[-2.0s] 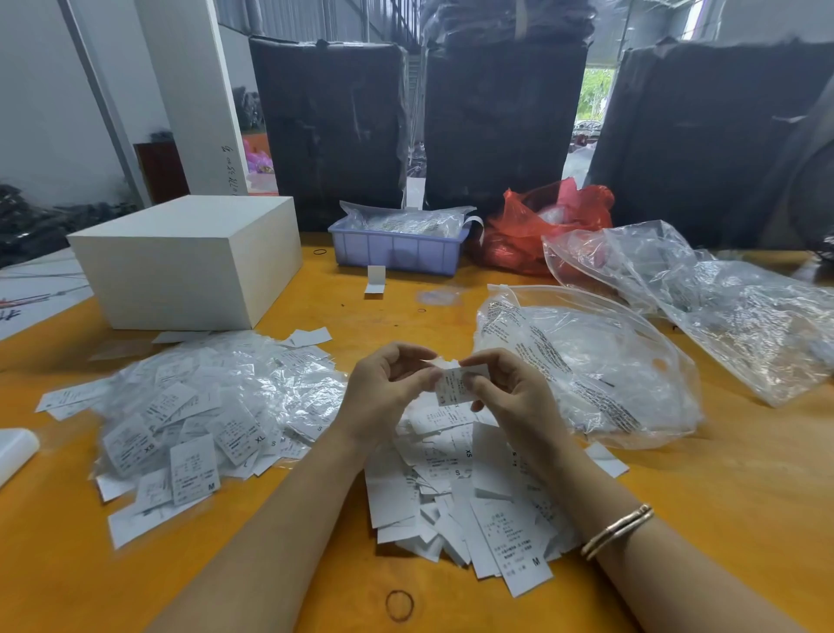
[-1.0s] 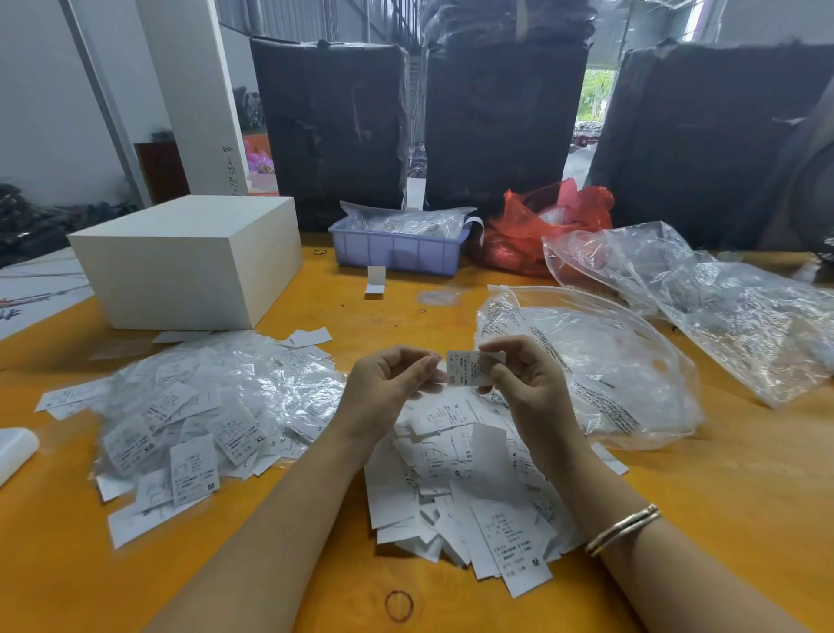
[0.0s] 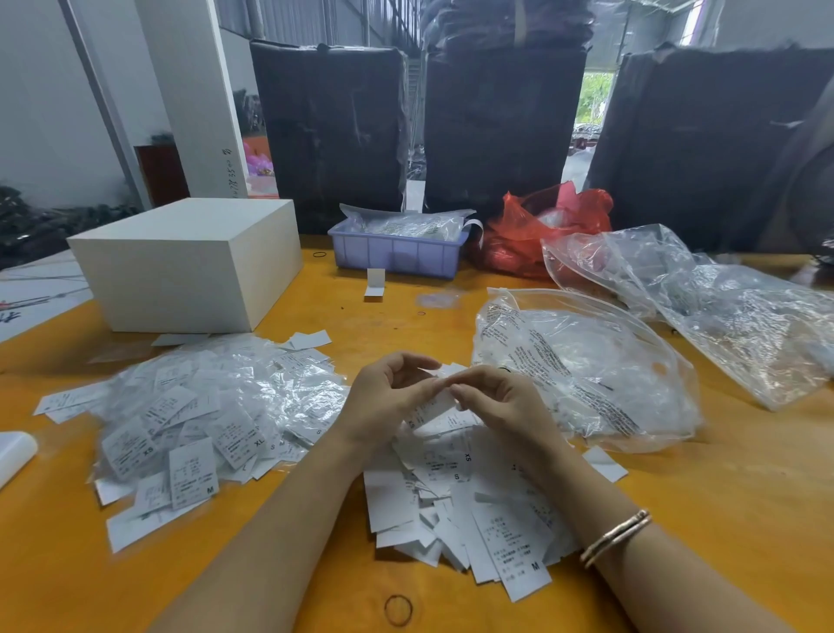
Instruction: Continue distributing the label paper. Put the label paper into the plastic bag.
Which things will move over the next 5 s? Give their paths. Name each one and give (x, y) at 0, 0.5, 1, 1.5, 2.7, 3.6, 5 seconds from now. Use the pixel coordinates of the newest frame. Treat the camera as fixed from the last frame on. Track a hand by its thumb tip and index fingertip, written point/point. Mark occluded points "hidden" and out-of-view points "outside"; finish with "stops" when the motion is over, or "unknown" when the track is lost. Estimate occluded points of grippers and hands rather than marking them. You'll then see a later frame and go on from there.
small clear plastic bag: (431, 401) (360, 408) hidden hidden hidden hidden hidden
small clear plastic bag: hidden hidden hidden hidden (430, 362) (407, 355) (415, 365)
left hand: (444, 380)/(441, 363) (347, 365)/(349, 345) (422, 387)/(430, 372) (434, 389)/(448, 381) (435, 365)/(444, 373) (411, 362)/(399, 335) (441, 369)/(438, 354)
right hand: (452, 390)/(441, 385) (582, 379)/(577, 370) (572, 370)/(567, 363) (570, 355)/(576, 356) (478, 385)/(480, 389) (488, 376)/(472, 374) (471, 377)/(464, 363)

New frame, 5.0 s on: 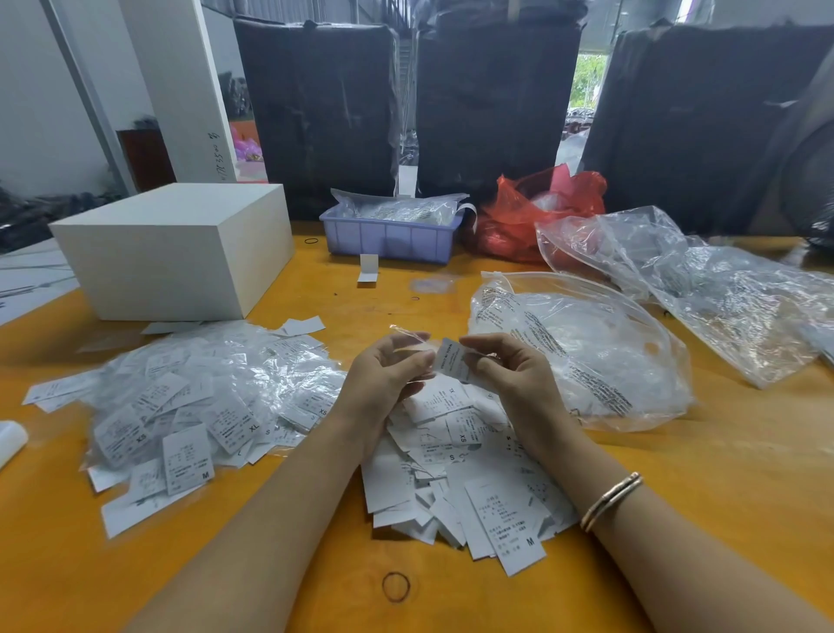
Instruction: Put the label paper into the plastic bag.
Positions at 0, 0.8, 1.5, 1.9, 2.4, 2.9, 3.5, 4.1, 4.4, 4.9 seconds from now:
white printed paper label: (460, 363) (467, 360) (468, 363) (463, 367) (460, 372) (448, 370) (440, 350) (355, 361) hidden hidden
small clear plastic bag: (409, 348) (400, 337) (405, 342) (407, 344) (411, 353) (425, 359) (437, 351) (355, 361) hidden hidden
left hand: (435, 352)/(432, 338) (422, 342)/(411, 322) (424, 344)/(415, 323) (425, 346)/(416, 325) (432, 347)/(421, 328) (437, 352)/(426, 333) (447, 372)/(447, 358) (332, 361)/(338, 368) (339, 369)/(340, 343) (410, 380)/(441, 364)
right hand: (466, 360)/(458, 345) (468, 357)/(464, 332) (464, 357)/(463, 332) (458, 363)/(458, 339) (457, 363)/(454, 345) (457, 362)/(463, 338) (458, 363)/(465, 334) (571, 356)/(566, 366) (567, 352)/(563, 356) (562, 339)/(564, 332)

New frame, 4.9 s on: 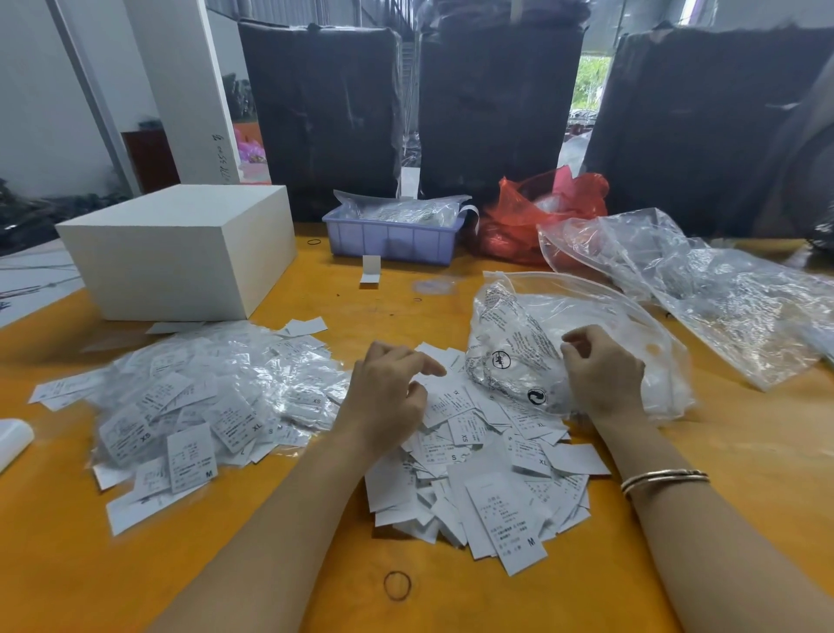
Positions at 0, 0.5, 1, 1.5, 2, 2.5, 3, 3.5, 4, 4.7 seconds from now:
white printed paper label: hidden hidden hidden hidden hidden hidden (456, 371) (475, 323) (478, 333) (472, 345)
small clear plastic bag: hidden hidden hidden (469, 351) (399, 331) (394, 346) (406, 341) (415, 352) stops
left hand: (412, 380)/(442, 365) (423, 388)/(447, 377) (420, 386)/(447, 374) (452, 361)/(462, 346) (400, 327)/(394, 323) (388, 335)/(397, 329) (415, 349)/(411, 323) (423, 356)/(420, 334) stops
right hand: (563, 340)/(565, 333) (555, 351)/(553, 366) (556, 338)/(564, 341) (492, 343)/(483, 332) (422, 430)/(410, 389) (438, 383)/(431, 381) (465, 365)/(443, 343) (475, 348)/(469, 324) (501, 339)/(492, 338) (494, 347)/(485, 345)

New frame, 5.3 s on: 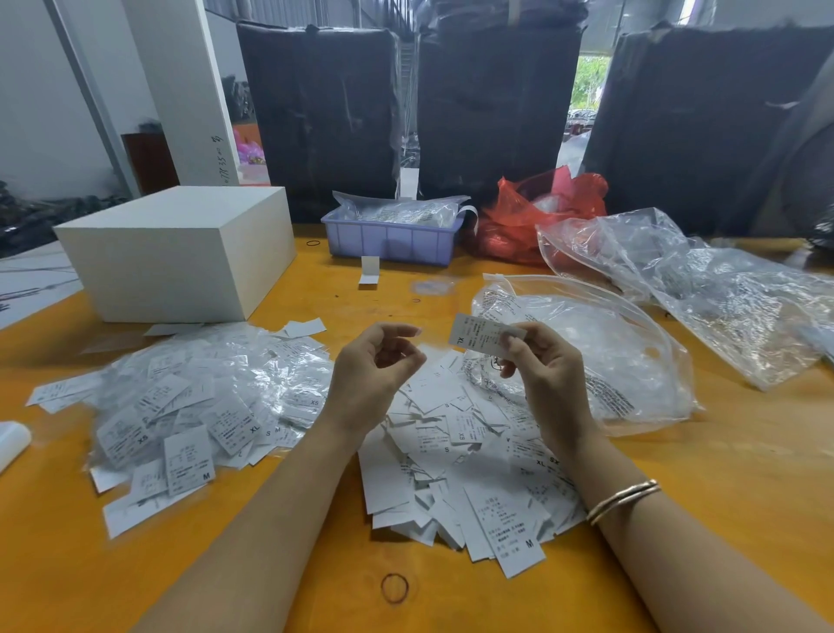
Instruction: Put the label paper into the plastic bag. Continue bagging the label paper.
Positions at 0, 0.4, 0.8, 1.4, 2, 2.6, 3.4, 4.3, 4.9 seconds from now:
white printed paper label: (485, 337) (481, 344) (471, 350) (485, 340) (469, 357) (478, 343) (427, 396) hidden hidden
small clear plastic bag: (416, 351) (417, 354) (421, 357) (421, 357) (418, 357) (414, 355) (425, 393) hidden hidden
left hand: (425, 355)/(421, 331) (427, 358)/(425, 333) (428, 348)/(437, 344) (429, 353)/(428, 342) (425, 347)/(429, 342) (419, 345)/(420, 338) (441, 369)/(440, 354) (373, 356)/(369, 342) (423, 343)/(418, 344)
right hand: (504, 337)/(497, 340) (499, 344)/(491, 346) (491, 353)/(479, 345) (505, 343)/(495, 335) (490, 355)/(475, 349) (501, 341)/(487, 331) (441, 368)/(432, 331) (564, 338)/(561, 349) (447, 366)/(432, 368)

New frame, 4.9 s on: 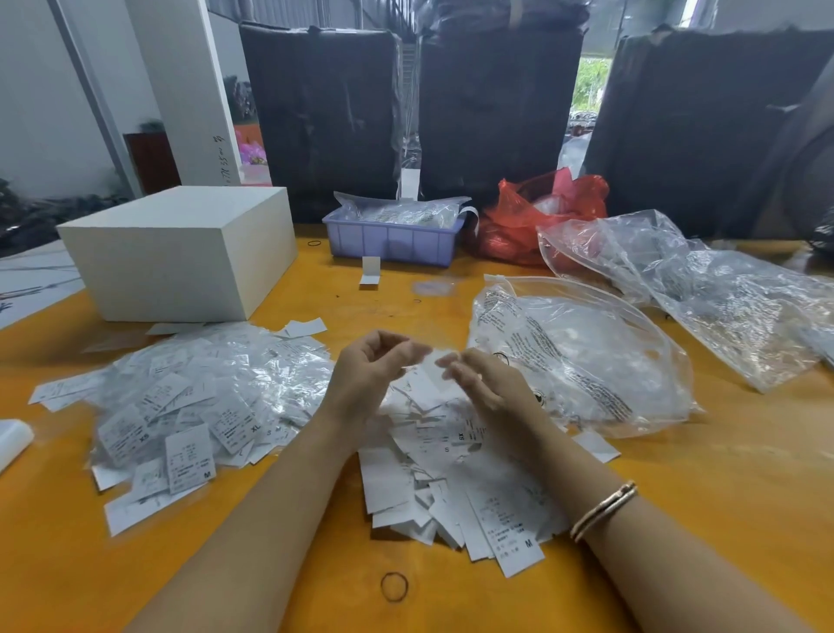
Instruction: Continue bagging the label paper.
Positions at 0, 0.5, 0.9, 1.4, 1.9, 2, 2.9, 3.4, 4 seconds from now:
small clear plastic bag: (427, 359) (410, 344) (416, 359) (420, 365) (422, 364) (422, 364) (419, 366) (422, 363) (425, 363)
left hand: (424, 343)/(419, 345) (408, 341)/(410, 340) (424, 360)/(416, 356) (433, 367)/(423, 357) (434, 371)/(424, 358) (435, 372)/(425, 358) (418, 370)/(416, 367) (425, 368)/(423, 361) (436, 363)/(435, 357)
right hand: (447, 367)/(433, 368) (424, 401)/(423, 401) (480, 352)/(471, 347) (493, 340)/(478, 339) (492, 342)/(482, 340) (493, 343)/(482, 341) (484, 331)/(470, 323) (469, 350)/(467, 329) (481, 347)/(483, 345)

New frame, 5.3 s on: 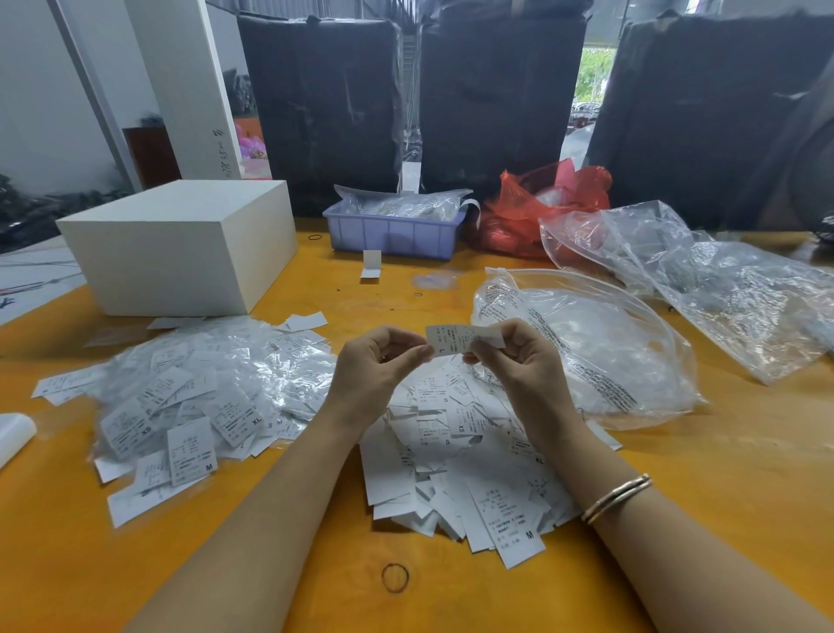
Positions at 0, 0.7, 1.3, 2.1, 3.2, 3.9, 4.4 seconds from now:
white printed paper label: (464, 339) (433, 360) hidden hidden hidden hidden hidden
small clear plastic bag: (421, 354) (430, 361) (360, 383) hidden hidden hidden hidden
small clear plastic bag: hidden hidden hidden (530, 330) (421, 325) (413, 334) (413, 340)
left hand: (432, 350)/(426, 342) (435, 351)/(433, 357) (354, 336)/(347, 336) (419, 351)/(429, 348) (407, 341)/(407, 337) (408, 344)/(402, 325) (413, 343)/(418, 344)
right hand: (473, 344)/(477, 345) (463, 355)/(465, 348) (570, 339)/(563, 330) (538, 324)/(542, 325) (429, 402)/(428, 361) (470, 355)/(467, 332) (476, 362)/(479, 304)

